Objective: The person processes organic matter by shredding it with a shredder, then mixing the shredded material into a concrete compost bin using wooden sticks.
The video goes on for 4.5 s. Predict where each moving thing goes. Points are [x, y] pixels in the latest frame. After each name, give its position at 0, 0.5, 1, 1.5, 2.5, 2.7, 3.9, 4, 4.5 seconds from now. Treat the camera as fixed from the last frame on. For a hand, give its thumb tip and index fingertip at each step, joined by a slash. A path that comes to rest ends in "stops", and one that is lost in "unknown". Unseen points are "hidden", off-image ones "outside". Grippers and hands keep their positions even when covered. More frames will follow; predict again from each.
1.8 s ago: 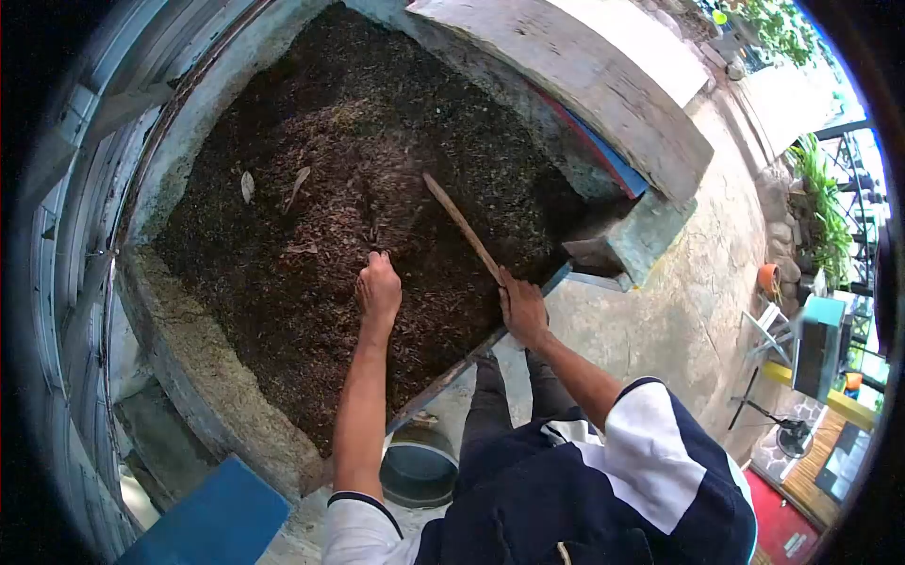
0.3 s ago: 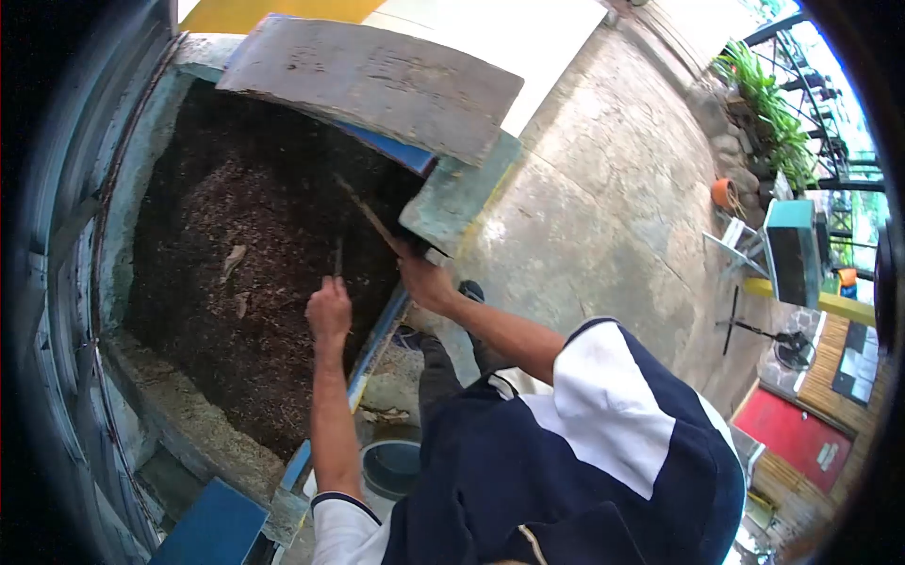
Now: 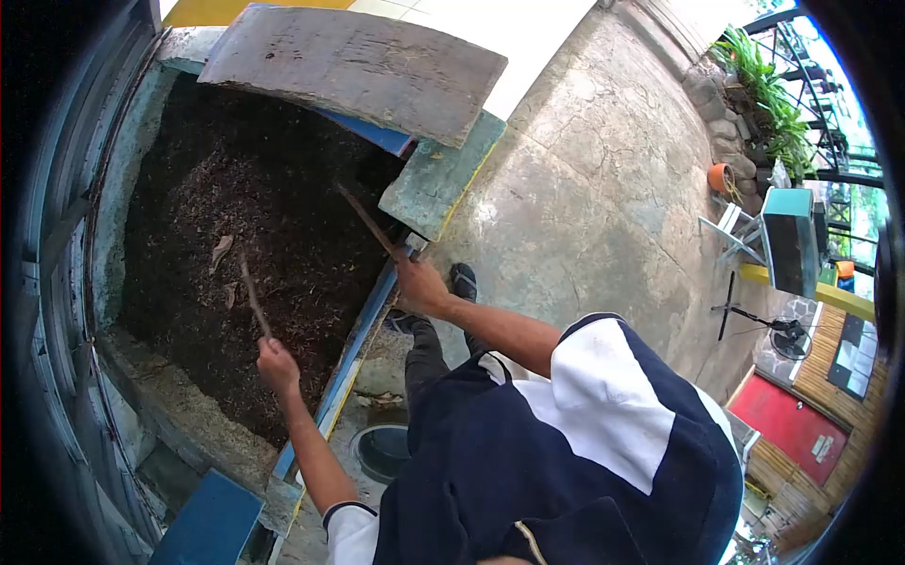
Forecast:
thick light wooden stick: [368, 220] [378, 191] [323, 298] [261, 417] [276, 396] [273, 392] [198, 220] [189, 239] [170, 148]
thin crooked wooden stick: [254, 297] [254, 280] [247, 382] [240, 389] [274, 432] [252, 396] [293, 369] stops
left hand: [273, 334]/[273, 337] [270, 315]/[270, 319] [271, 390]/[278, 393] [272, 407]/[280, 404] [296, 431]/[308, 428] [280, 412]/[286, 404] [321, 394]/[320, 394] [323, 393]/[322, 393] [329, 393]/[325, 392]
right hand: [403, 272]/[401, 248] [398, 254]/[402, 226] [354, 329]/[342, 303] [319, 423]/[303, 412] [317, 402]/[297, 388] [312, 397]/[294, 385] [212, 239]/[209, 221] [205, 261]/[199, 244] [193, 170]/[192, 155]

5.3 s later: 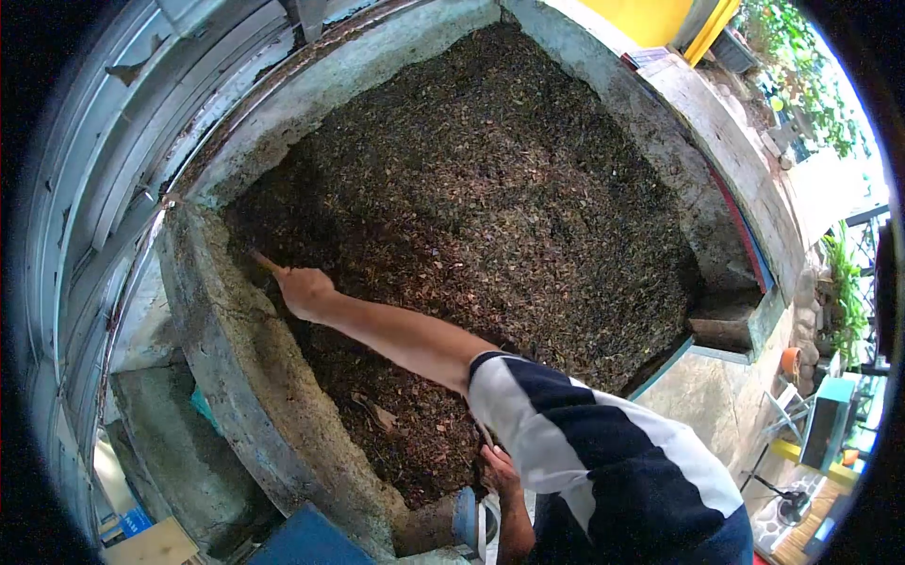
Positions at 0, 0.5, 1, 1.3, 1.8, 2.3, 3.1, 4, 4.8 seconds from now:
thick light wooden stick: [266, 263] [459, 95] [391, 150] [317, 245] [380, 181] [392, 169] [390, 192] [435, 345] [424, 383]
thin crooked wooden stick: [485, 434] [473, 406] [470, 407] [464, 403] [465, 405] [472, 407] [466, 403] [466, 412] [477, 435]
right hand: [298, 283]/[282, 252] [476, 132]/[473, 101] [394, 182]/[396, 157] [344, 272]/[327, 246] [433, 226]/[423, 198] [409, 206]/[412, 185] [456, 225]/[447, 203] [469, 353]/[449, 342] [453, 395]/[433, 377]

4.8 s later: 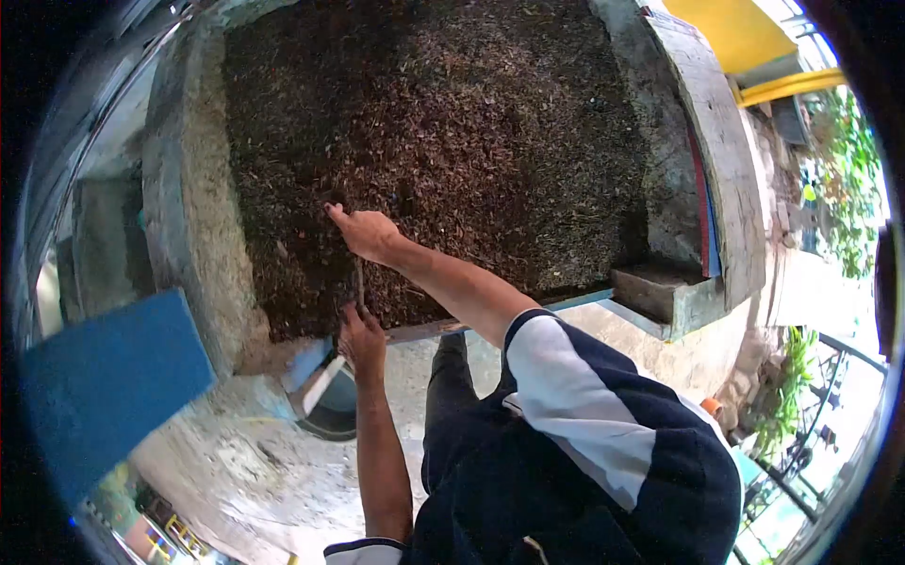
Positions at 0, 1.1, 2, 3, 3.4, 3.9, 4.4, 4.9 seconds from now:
thick light wooden stick: [330, 208] [536, 237] [565, 258] [558, 186] [566, 171] [592, 175] [554, 176] [585, 175]
thin crooked wooden stick: [359, 282] [332, 280] [400, 289] [295, 245] [360, 226] [537, 179] [277, 211] [478, 190]
left hand: [366, 314]/[354, 308] [355, 291]/[355, 296] [405, 326]/[397, 323] [319, 286]/[310, 286] [383, 252]/[369, 252] [521, 231]/[511, 229] [304, 223]/[300, 233] [468, 233]/[454, 237]
right hand: [351, 229]/[341, 206] [567, 300]/[571, 278] [568, 324]/[576, 299] [567, 251]/[576, 233] [571, 238]/[581, 224] [581, 249]/[593, 236] [549, 246]/[564, 234] [562, 248]/[578, 236]

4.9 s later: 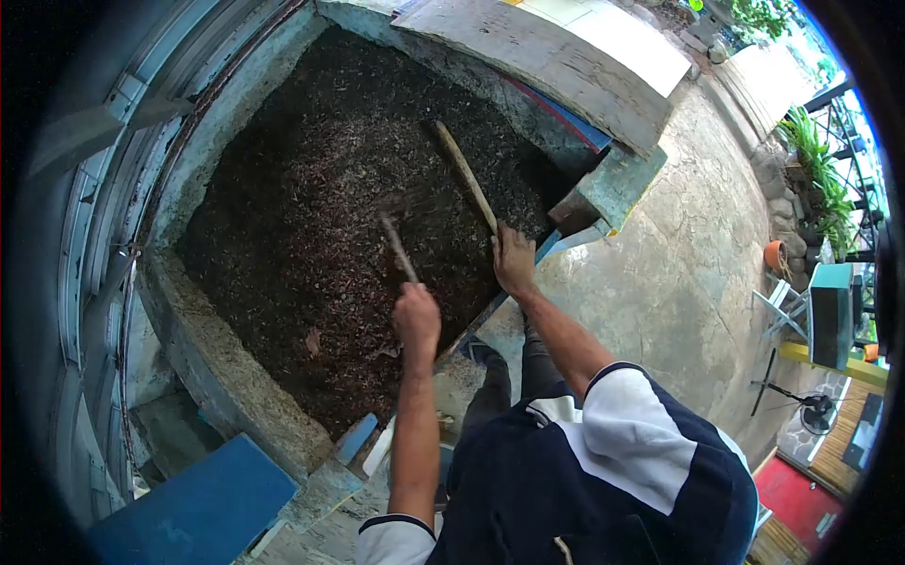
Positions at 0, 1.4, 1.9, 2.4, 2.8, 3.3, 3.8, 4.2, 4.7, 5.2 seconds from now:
thick light wooden stick: [467, 175] [451, 191] [453, 207] [453, 211] [461, 213] [458, 213] [463, 217] [477, 218] [481, 217] [473, 214]
thin crooked wooden stick: [400, 250] [316, 64] [332, 87] [325, 60] [294, 92] [306, 65] [279, 118] [190, 253] [215, 232] [293, 152]
left hand: [415, 284]/[410, 293] [322, 88]/[315, 99] [340, 96]/[334, 105] [331, 73]/[327, 81] [296, 106]/[293, 113] [310, 78]/[307, 89] [284, 131]/[282, 140] [208, 258]/[206, 260] [226, 232]/[225, 241] [295, 157]/[293, 166]
right hand: [495, 239]/[500, 221] [490, 243]/[494, 224] [490, 252]/[493, 233] [487, 256]/[491, 237] [496, 259]/[499, 241] [492, 255]/[497, 240] [497, 259]/[500, 244] [502, 261]/[506, 249] [507, 265]/[508, 252] [502, 260]/[502, 246]

